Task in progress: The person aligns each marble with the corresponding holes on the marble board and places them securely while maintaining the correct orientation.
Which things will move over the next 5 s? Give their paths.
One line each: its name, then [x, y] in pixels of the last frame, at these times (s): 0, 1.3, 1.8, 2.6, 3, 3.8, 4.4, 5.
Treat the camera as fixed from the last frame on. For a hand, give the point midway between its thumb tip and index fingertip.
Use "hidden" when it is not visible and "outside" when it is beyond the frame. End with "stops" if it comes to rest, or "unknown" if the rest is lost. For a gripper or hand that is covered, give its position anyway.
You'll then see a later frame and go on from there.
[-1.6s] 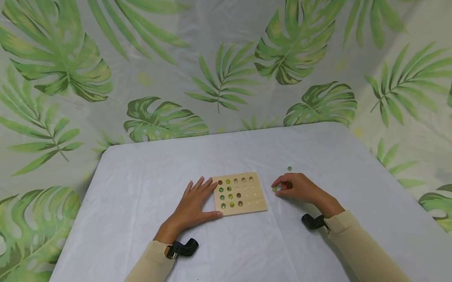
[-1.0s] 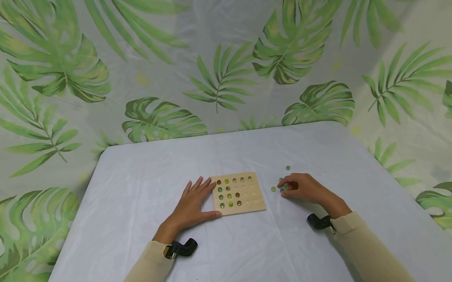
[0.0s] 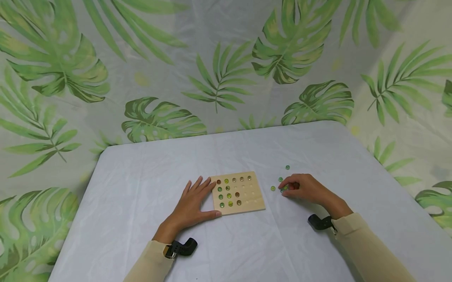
dark green glass marble: [282, 190] [270, 186] [258, 184] [241, 186] [236, 186] stops
right hand: [284, 191] [273, 186] [261, 184] [244, 186] [238, 187] [236, 187] [237, 187] [244, 184]

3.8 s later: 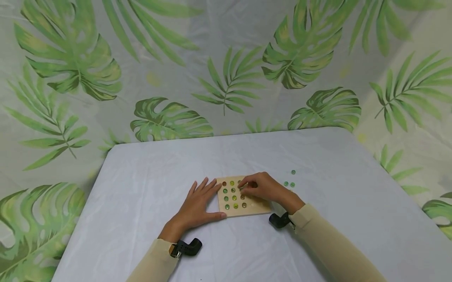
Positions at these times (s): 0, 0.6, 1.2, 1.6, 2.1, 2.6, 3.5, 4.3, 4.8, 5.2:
green glass marble: [286, 184] [286, 184] [286, 184] [286, 184] [286, 184] [286, 184] [286, 184] [286, 184] [283, 183] [276, 183]
right hand: [242, 190] [243, 189] [250, 187] [261, 184] [271, 181] [279, 182] [288, 184] [288, 184] [285, 184] [278, 183]

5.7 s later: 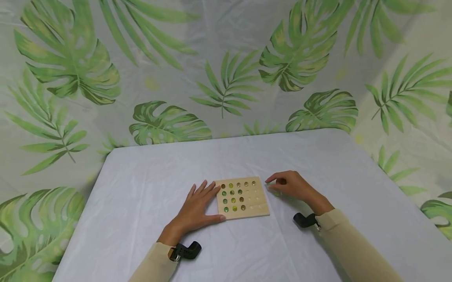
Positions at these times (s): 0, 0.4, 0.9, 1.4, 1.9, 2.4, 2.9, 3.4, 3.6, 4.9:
green glass marble: [268, 185] [262, 186] [258, 186] [249, 189] stops
right hand: [270, 185] [265, 186] [259, 187] [252, 189] [249, 190] [249, 190] [250, 190] [257, 189] [262, 189] [280, 187]

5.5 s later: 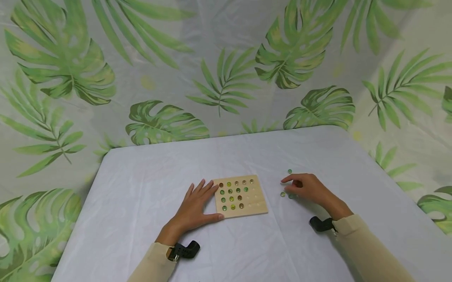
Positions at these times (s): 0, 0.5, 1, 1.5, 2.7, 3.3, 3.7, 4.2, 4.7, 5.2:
green glass marble: hidden hidden [294, 186] [293, 185] [288, 185] [271, 181] [261, 183] [254, 186] stops
right hand: [286, 186] [292, 186] [297, 186] [296, 186] [290, 185] [273, 181] [263, 183] [256, 185] stops

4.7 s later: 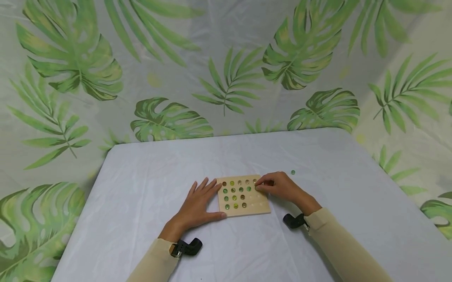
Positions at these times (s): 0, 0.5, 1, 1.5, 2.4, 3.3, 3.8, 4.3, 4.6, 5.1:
yellow-green glass marble: hidden hidden hidden hidden [286, 193] [285, 193] [280, 191] [267, 191] [262, 192] [252, 195]
right hand: [259, 186] [261, 185] [271, 185] [280, 189] [287, 194] [286, 194] [283, 192] [270, 191] [264, 193] [255, 196]

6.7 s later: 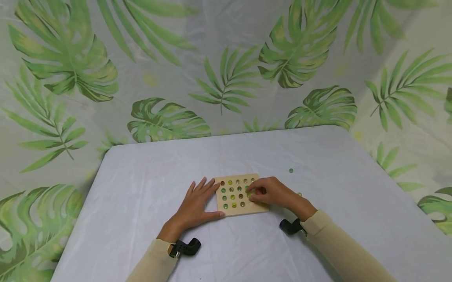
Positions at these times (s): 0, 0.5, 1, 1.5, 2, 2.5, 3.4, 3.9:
right hand: [251, 195] [262, 191] [280, 182] [289, 186] [298, 192] [302, 196] stops

